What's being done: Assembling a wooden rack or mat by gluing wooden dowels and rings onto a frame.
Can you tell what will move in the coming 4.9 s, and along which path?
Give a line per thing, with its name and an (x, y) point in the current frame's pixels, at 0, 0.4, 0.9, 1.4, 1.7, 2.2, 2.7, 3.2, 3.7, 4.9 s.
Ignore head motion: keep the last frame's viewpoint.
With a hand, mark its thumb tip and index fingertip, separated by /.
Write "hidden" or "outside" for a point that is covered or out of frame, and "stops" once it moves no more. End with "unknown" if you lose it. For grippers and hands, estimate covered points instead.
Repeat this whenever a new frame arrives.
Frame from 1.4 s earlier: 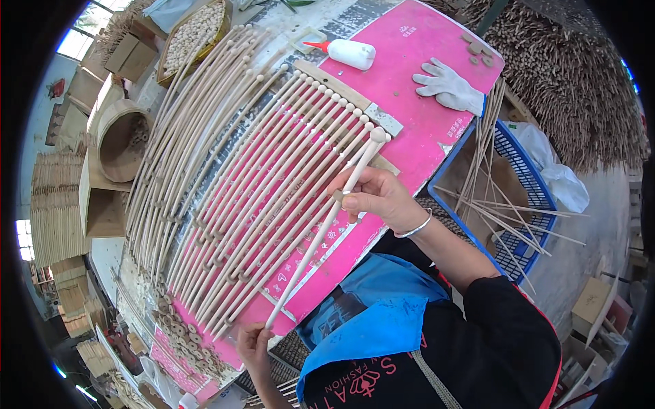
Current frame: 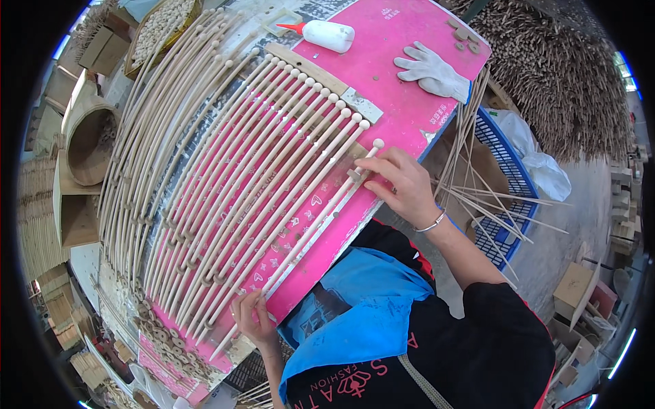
ball-tipped wooden dowel with ring: (276, 225) (276, 225) (276, 225) (320, 226) (310, 207) (296, 218) (294, 201) (306, 235) (306, 238) (291, 228)
left hand: (261, 298)/(258, 294) (263, 296)/(260, 291) (242, 282)/(239, 274) (251, 303)/(247, 297) (217, 327)/(204, 313) (271, 284)/(241, 249) (264, 271)/(237, 235) (268, 305)/(265, 288) (264, 301)/(260, 289) (265, 271)/(261, 263)
right hand: (371, 184)/(365, 165) (359, 179)/(350, 167) (368, 175)/(362, 163) (309, 242)/(291, 241) (328, 178)/(311, 204) (272, 255)/(264, 265) (292, 254)/(280, 238) (340, 199)/(326, 186) (345, 192)/(342, 183) (350, 167)/(339, 151)

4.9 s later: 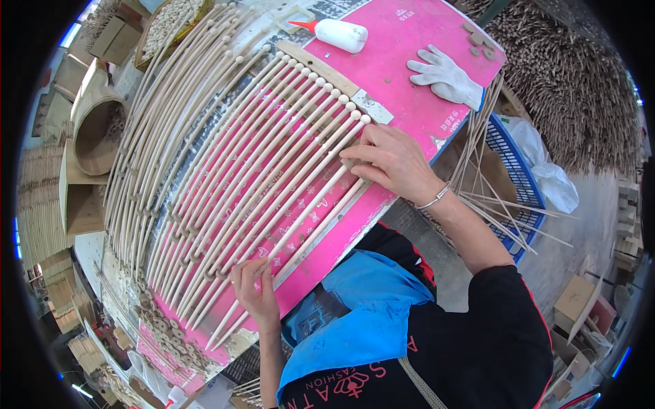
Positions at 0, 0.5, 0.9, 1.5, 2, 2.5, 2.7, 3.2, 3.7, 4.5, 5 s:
ball-tipped wooden dowel with ring: (272, 219) (272, 219) (272, 219) (289, 224) (275, 221) (278, 205) (272, 187) (254, 181) (252, 178) (248, 169) (281, 133)
left hand: (268, 268)/(264, 260) (269, 263)/(265, 254) (252, 254)/(249, 243) (233, 298)/(213, 280) (218, 314)/(195, 298) (188, 319)/(162, 309) (176, 329)/(164, 323) (188, 369)/(182, 367) (208, 367)/(203, 366) (149, 296)/(141, 291) (119, 143)/(120, 136)
right hand: (358, 170)/(347, 154) (361, 165)/(352, 150) (369, 161)/(365, 153) (310, 187)/(300, 208) (358, 123)/(347, 144) (388, 94)/(376, 111) (384, 90)/(372, 104) (367, 81)/(356, 94) (337, 85)/(326, 97) (344, 75)/(333, 88) (418, 82)/(402, 91)

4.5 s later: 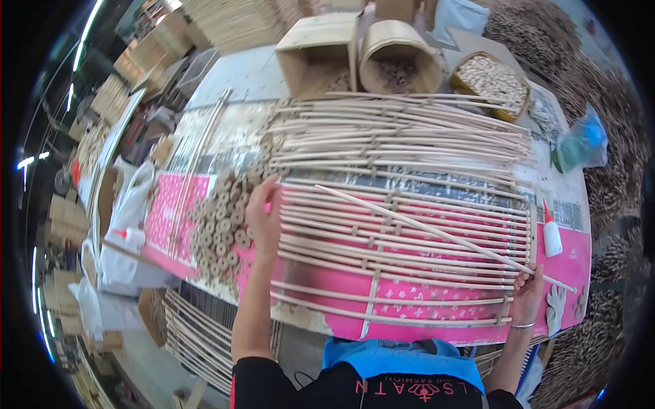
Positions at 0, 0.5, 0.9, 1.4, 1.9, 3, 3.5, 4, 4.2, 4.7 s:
ball-tipped wooden dowel with ring: (445, 235) (479, 245) (481, 244) (468, 213) (439, 227) (383, 260) (401, 284) (413, 296) (418, 294) (429, 294)
small brown wooden ring: hidden hidden hidden (361, 125) (301, 148) hidden (394, 290) (439, 284) (454, 282) (474, 282)
left hand: (279, 190)/(278, 177) (391, 85)/(396, 82) (392, 80)/(395, 80) (353, 114)/(367, 113) (305, 155)/(302, 137) (337, 252)/(349, 239) (375, 306)/(391, 282) (375, 319)/(388, 301) (366, 317)/(378, 302) (368, 314)/(377, 301)
right hand: (542, 268)/(532, 266) (554, 304)/(546, 300) (551, 309)/(543, 305) (548, 290)/(539, 287) (537, 289)/(526, 286) (418, 264)/(403, 262) (408, 302)/(401, 283) (435, 298)/(427, 288) (461, 288)/(452, 275) (480, 288)/(471, 282)

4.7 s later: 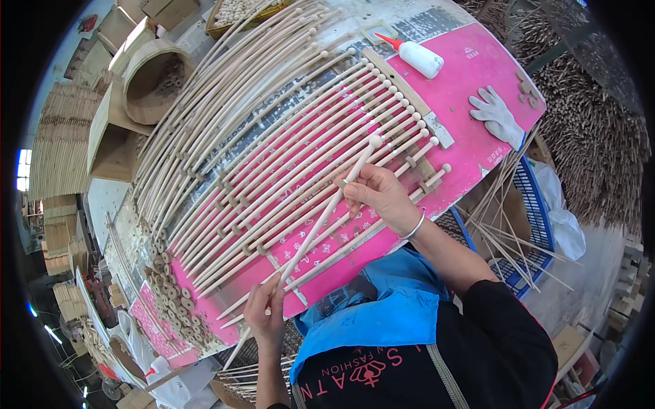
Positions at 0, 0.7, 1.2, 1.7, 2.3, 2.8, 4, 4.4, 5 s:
ball-tipped wooden dowel with ring: (343, 251) (343, 251) (343, 251) (350, 242) (348, 240) (352, 238) (347, 250) stops
ball-tipped wooden dowel with ring: (315, 230) (331, 232) (351, 228) (347, 227) (344, 227) (338, 237) stops
ball-tipped wooden dowel with ring: (304, 217) (304, 217) (304, 217) (304, 217) (304, 217) (304, 217) (329, 208) (327, 213) (330, 215)
small brown wooden ring: (343, 184) (374, 194) (417, 184) (414, 175) (414, 175) (414, 175) hidden hidden hidden
left hand: (281, 291)/(276, 276) (286, 281)/(287, 267) (325, 252)/(328, 238) (331, 247)/(332, 230) (331, 254)/(331, 238) (338, 256)/(346, 241) (258, 270)/(242, 245) (282, 265)/(270, 244) (299, 251)/(291, 223)
right hand: (345, 188)/(336, 188) (380, 198)/(368, 189) (436, 179)/(433, 183) (438, 183)/(436, 180) (439, 185)/(435, 174) (442, 176)/(439, 169) (404, 151)/(386, 163) (368, 171)/(355, 185) (326, 222)/(315, 212)

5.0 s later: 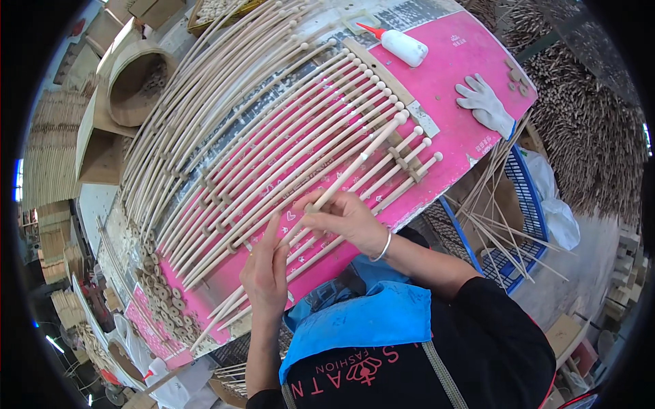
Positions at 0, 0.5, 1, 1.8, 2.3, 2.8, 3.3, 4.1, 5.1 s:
ball-tipped wooden dowel with ring: (315, 209) (314, 212) (317, 215) (317, 203) (329, 235) stops
ball-tipped wooden dowel with ring: (291, 197) (291, 197) (291, 197) (291, 197) (291, 197) (305, 194) (299, 223) (308, 215) (318, 214)
left hand: (283, 246)/(273, 218) (272, 262)/(270, 245) (277, 256)/(278, 240) (313, 211)/(314, 196) (278, 213)/(284, 194) (243, 254)/(227, 227) (277, 256)/(270, 225) (277, 256)/(266, 227) (285, 246)/(289, 230)
right hand: (308, 216)/(297, 206) (350, 182)/(336, 169) (367, 179)/(359, 171) (418, 157)/(411, 157) (397, 168)/(389, 166) (361, 146)/(344, 160) (312, 195)/(303, 211) (335, 189)/(322, 178) (370, 177)/(363, 172)

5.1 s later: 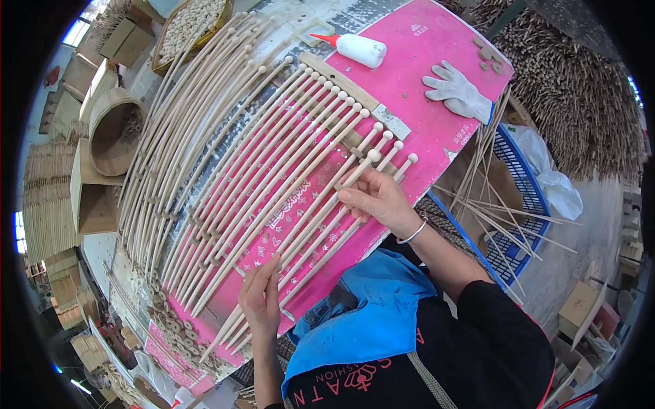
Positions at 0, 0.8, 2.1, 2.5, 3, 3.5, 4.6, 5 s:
ball-tipped wooden dowel with ring: (305, 233) (289, 212) (293, 214) (286, 220) (273, 237) stops
ball-tipped wooden dowel: (268, 207) (268, 207) (268, 207) (268, 207) (274, 210) (279, 226) (283, 135) (305, 109)
left hand: (274, 273)/(275, 257) (288, 222)/(289, 204) (288, 224)/(291, 203) (255, 237)/(254, 218) (256, 236)/(255, 220) (253, 260)/(250, 242) (142, 214)/(134, 206) (141, 136)/(138, 128)
right hand: (341, 195)/(335, 189) (380, 159)/(374, 155) (357, 148)/(348, 141) (361, 150)/(356, 142) (330, 199)/(325, 195) (292, 192)/(279, 207) (398, 86)/(381, 88) (425, 85)/(410, 82)

